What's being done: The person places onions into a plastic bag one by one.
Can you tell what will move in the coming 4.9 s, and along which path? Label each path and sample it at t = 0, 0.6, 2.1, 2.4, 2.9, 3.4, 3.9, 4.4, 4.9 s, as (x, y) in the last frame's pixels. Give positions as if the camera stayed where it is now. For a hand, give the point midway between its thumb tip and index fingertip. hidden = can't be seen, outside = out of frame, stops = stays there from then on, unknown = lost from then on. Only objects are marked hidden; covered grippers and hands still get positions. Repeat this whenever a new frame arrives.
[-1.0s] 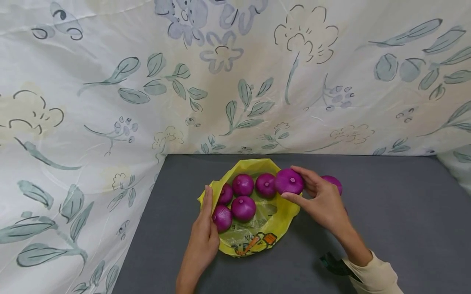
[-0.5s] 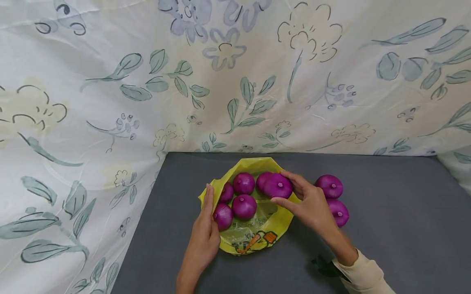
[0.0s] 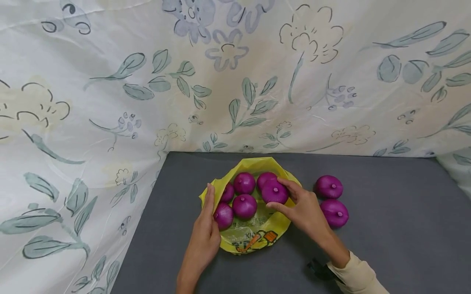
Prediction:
purple onion: (274, 193) (272, 200) stops
right hand: (275, 194) (271, 200) (270, 200) (276, 194) (293, 180) (310, 171) (340, 158) (369, 163) (370, 177)

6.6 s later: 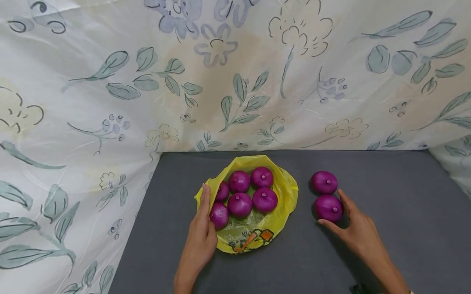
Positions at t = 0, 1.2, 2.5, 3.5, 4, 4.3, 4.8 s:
purple onion: (328, 208) (327, 209) (323, 201) (317, 191) (314, 191) (313, 194) (306, 196)
right hand: (332, 205) (329, 208) (324, 200) (320, 190) (315, 191) (314, 193) (307, 196)

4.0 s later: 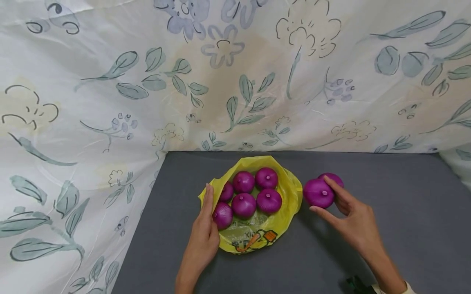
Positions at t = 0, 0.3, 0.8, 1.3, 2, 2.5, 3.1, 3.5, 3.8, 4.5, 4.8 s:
purple onion: (319, 194) (317, 195) (310, 197) (306, 197) (285, 198) (271, 203) (257, 213) (250, 217) (245, 222) (240, 231) (239, 231)
right hand: (320, 193) (319, 196) (312, 198) (306, 199) (286, 199) (272, 205) (258, 216) (251, 220) (246, 225) (239, 233) (237, 234)

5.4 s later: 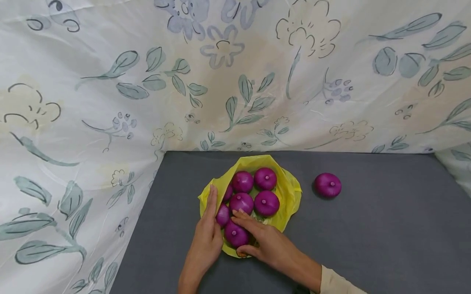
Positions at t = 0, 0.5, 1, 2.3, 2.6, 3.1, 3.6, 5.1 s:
right hand: (235, 237) (237, 236) (246, 217) (340, 151) (351, 154) (365, 162) (365, 172) (334, 186)

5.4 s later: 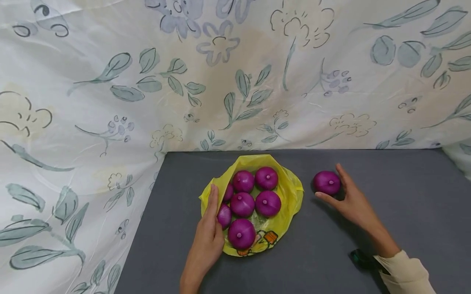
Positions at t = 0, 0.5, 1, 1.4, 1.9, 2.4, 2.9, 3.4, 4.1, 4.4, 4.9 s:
purple onion: (327, 183) (321, 182) (322, 181) (322, 177) (319, 180) (311, 185) (301, 191) (291, 200) (275, 214) (269, 218) (266, 221)
right hand: (331, 179) (324, 178) (323, 179) (321, 176) (317, 179) (310, 184) (300, 190) (291, 200) (275, 216) (270, 219) (266, 222)

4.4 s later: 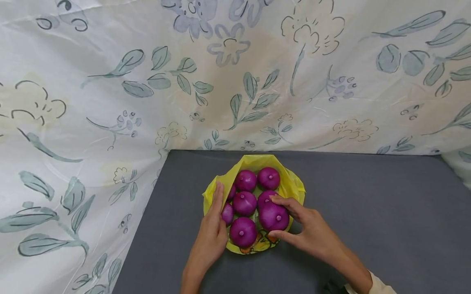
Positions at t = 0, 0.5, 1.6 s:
purple onion: (274, 216) (270, 219) (263, 221)
right hand: (273, 219) (269, 221) (262, 223)

